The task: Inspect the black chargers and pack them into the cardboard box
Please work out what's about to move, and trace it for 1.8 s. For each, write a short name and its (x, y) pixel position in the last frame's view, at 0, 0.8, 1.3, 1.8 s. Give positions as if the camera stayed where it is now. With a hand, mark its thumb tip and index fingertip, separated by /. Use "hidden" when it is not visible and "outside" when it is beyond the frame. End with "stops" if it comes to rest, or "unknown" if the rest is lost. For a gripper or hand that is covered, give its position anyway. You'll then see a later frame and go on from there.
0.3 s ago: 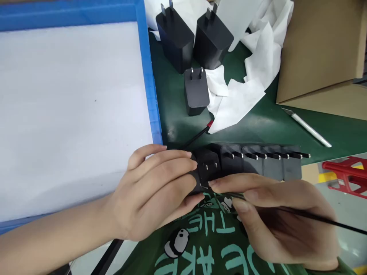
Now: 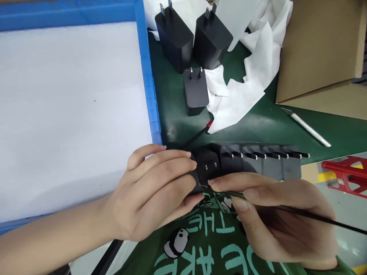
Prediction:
thin black pen-like tool: (287, 209) (297, 201) (296, 201) hidden
left hand: (197, 187)/(193, 187) (192, 181)/(200, 194) (194, 183)/(199, 195) (198, 203)/(197, 187)
right hand: (236, 203)/(242, 198) (244, 198)/(260, 188) (247, 199)/(266, 192) unknown

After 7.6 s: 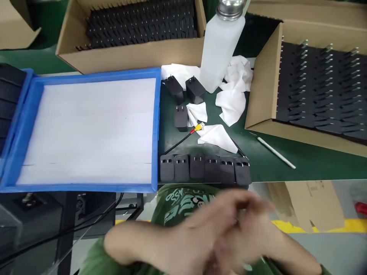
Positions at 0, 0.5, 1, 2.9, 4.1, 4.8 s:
bunch of black chargers: (181, 168) (181, 168) (181, 168) (182, 167) (183, 170) (149, 189)
bunch of three black chargers: (228, 170) (228, 170) (228, 170) (228, 170) (223, 171) (267, 184)
single black charger: (197, 167) (197, 167) (197, 167) (197, 167) (195, 167) (143, 152)
left hand: (238, 220)/(255, 196) (323, 237)/(343, 226) (158, 194)/(142, 161) (196, 178)/(189, 152) (196, 189)/(191, 147) (73, 149)/(173, 155)

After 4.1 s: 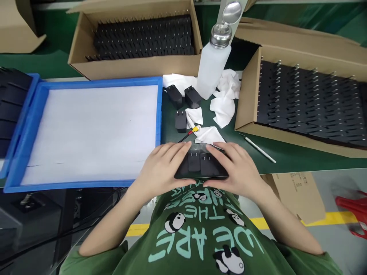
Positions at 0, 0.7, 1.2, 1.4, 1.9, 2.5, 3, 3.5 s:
bunch of black chargers: (183, 164) (161, 172) (155, 184) (153, 185) (161, 182) (167, 178) stops
bunch of three black chargers: (217, 164) (244, 164) (229, 172) (213, 167) stops
single black charger: (194, 162) (157, 145) (149, 155) (147, 157) (157, 157) (163, 155) stops
left hand: (195, 180)/(190, 145) (114, 140)/(179, 147) (122, 155)/(173, 152) (121, 156)/(168, 156) (128, 156)/(173, 153) (133, 152)/(174, 148) (130, 156)/(173, 148) (136, 153)/(180, 146)
right hand: (204, 184)/(207, 148) (278, 129)/(217, 136) (222, 184)/(218, 150) (203, 180)/(210, 151) (214, 148)/(210, 151) (193, 185)/(182, 185) (221, 176)/(212, 171) (233, 147)/(230, 146)

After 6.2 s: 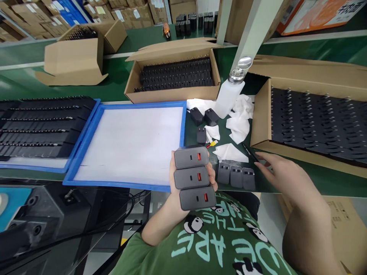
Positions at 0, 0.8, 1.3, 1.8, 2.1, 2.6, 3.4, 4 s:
thin black pen-like tool: (252, 156) (244, 151) hidden hidden hidden hidden hidden hidden
bunch of black chargers: (194, 177) (192, 162) (182, 168) (215, 184) (220, 200) (229, 204) (264, 218) (253, 207)
single black charger: (191, 157) (189, 147) (198, 150) (213, 156) (223, 171) (233, 174) (286, 189) (281, 185)
left hand: (177, 150)/(204, 155) (174, 148)/(198, 152) (193, 167)/(186, 157) (144, 198)/(177, 147) (196, 185)/(219, 162) (207, 181)/(229, 167) (240, 228)/(232, 164) (248, 209)/(247, 183)
right hand: (257, 161)/(255, 154) (225, 189)/(216, 167) unknown

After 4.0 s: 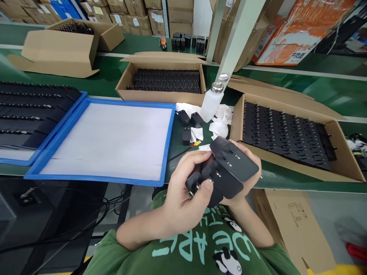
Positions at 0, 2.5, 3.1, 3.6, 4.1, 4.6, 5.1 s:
bunch of black chargers: (217, 177) (219, 175) (254, 168) (313, 172) (332, 174) (296, 169) (179, 173)
single black charger: (235, 160) (243, 163) (270, 154) (333, 178) (353, 180) (353, 164) hidden
left hand: (213, 179)/(214, 160) (226, 205)/(217, 148) (260, 176)/(244, 142) (303, 185)/(336, 155) (312, 184)/(363, 157) (291, 180)/(311, 149) (189, 177)/(177, 160)
right hand: (208, 189)/(246, 152) (212, 178)/(246, 164) (247, 188)/(305, 160) (324, 188)/(352, 186) (334, 190)/outside (360, 172)/(352, 156) unknown

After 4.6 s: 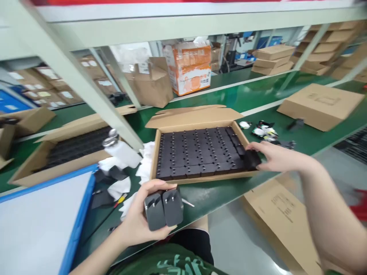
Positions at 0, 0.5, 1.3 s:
bunch of black chargers: (163, 209) outside (95, 245)
bunch of three black chargers: hidden (123, 240) (124, 232)
left hand: (174, 219)/(169, 183) outside/(44, 262) (99, 261)/(106, 221)

